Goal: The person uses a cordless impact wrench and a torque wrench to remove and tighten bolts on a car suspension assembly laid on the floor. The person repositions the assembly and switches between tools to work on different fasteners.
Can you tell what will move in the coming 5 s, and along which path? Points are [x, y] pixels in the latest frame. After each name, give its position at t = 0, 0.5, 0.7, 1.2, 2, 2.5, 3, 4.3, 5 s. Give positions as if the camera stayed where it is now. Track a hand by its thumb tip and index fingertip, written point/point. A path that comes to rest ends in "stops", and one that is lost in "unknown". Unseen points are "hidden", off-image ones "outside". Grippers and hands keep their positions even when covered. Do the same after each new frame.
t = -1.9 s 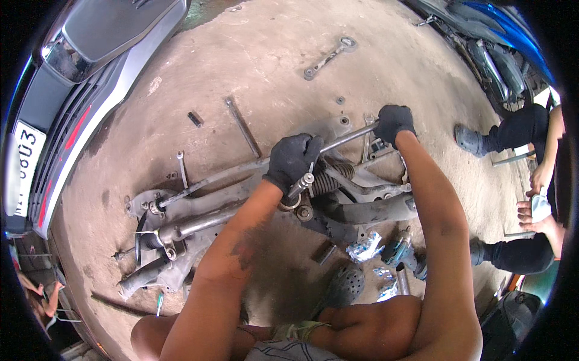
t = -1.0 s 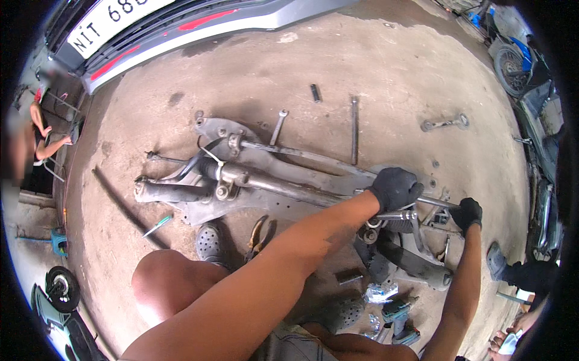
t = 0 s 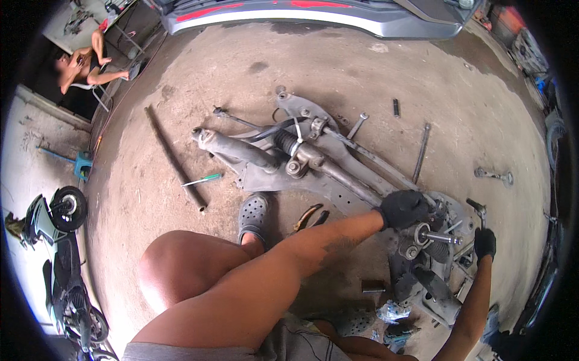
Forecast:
long chrome ratchet wrench: [483, 222] [492, 225] [497, 222] [471, 227] hidden hidden hidden hidden hidden
metal bar with eyelet end: [207, 138] [207, 138] [207, 138] [207, 138] [207, 138] [207, 138] [227, 141] [232, 146] [234, 148]
short link stud with washers: hidden hidden hidden hidden hidden [222, 136] [221, 138] [217, 148] [218, 149]
left hand: [426, 210]/[420, 206] [425, 217]/[421, 210] [430, 216]/[425, 210] [384, 174]/[378, 166] [194, 154]/[188, 146] [216, 139]/[217, 136] [219, 138]/[221, 133] [220, 145]/[220, 143] [223, 148]/[222, 143]
right hand: [478, 229]/[481, 234] [484, 233]/[487, 236] [489, 233]/[493, 236] [471, 202]/[473, 194] [372, 176]/[366, 159] [238, 119]/[241, 117] [235, 150]/[243, 153] [231, 156]/[242, 156] [230, 161]/[240, 160]

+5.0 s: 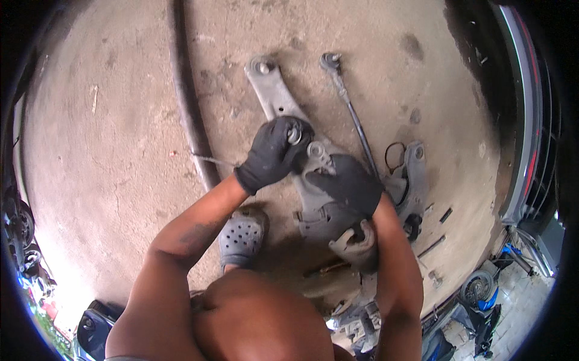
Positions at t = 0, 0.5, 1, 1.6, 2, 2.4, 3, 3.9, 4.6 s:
metal bar with eyelet end: [319, 155] [318, 163] [328, 166] [331, 161] [330, 163] [333, 162] [329, 162] [338, 163] [338, 163]
short link stud with washers: [294, 135] [293, 140] [315, 146] [318, 155] [317, 154] [321, 154] [315, 150] stops
grey lower control arm: [303, 179] [303, 179] [303, 179] [303, 179] [303, 179] [303, 179] [303, 179] [303, 179] [304, 147]
left hand: [301, 138]/[306, 130] [298, 150]/[305, 137] [311, 156]/[317, 138] [321, 164]/[325, 151] [323, 163]/[323, 151] [322, 164]/[326, 144] [299, 154]/[288, 130] [269, 148]/[277, 164] [294, 157]/[296, 163]
right hand: [308, 183]/[318, 182] [313, 196]/[323, 182] [320, 190]/[335, 182] [320, 184]/[322, 174] [323, 182]/[330, 177] [334, 179]/[343, 168] [317, 166]/[322, 135] [318, 121]/[323, 132] [324, 131]/[321, 126]

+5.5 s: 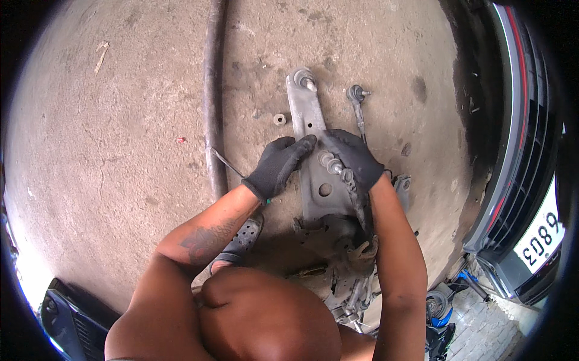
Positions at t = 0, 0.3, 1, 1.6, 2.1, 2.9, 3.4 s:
left hand: [309, 153]/[308, 145] [314, 145]/[315, 154] [317, 128]/[321, 144] [317, 151]/[314, 153] [324, 155]/[318, 150] [321, 159]/[316, 155] [319, 159]/[315, 153]
right hand: [326, 135]/[320, 143] [319, 133]/[318, 149] [329, 184]/[334, 162] [332, 183]/[338, 168] [344, 187]/[351, 169] [349, 201]/[351, 183] [339, 194]/[342, 193]

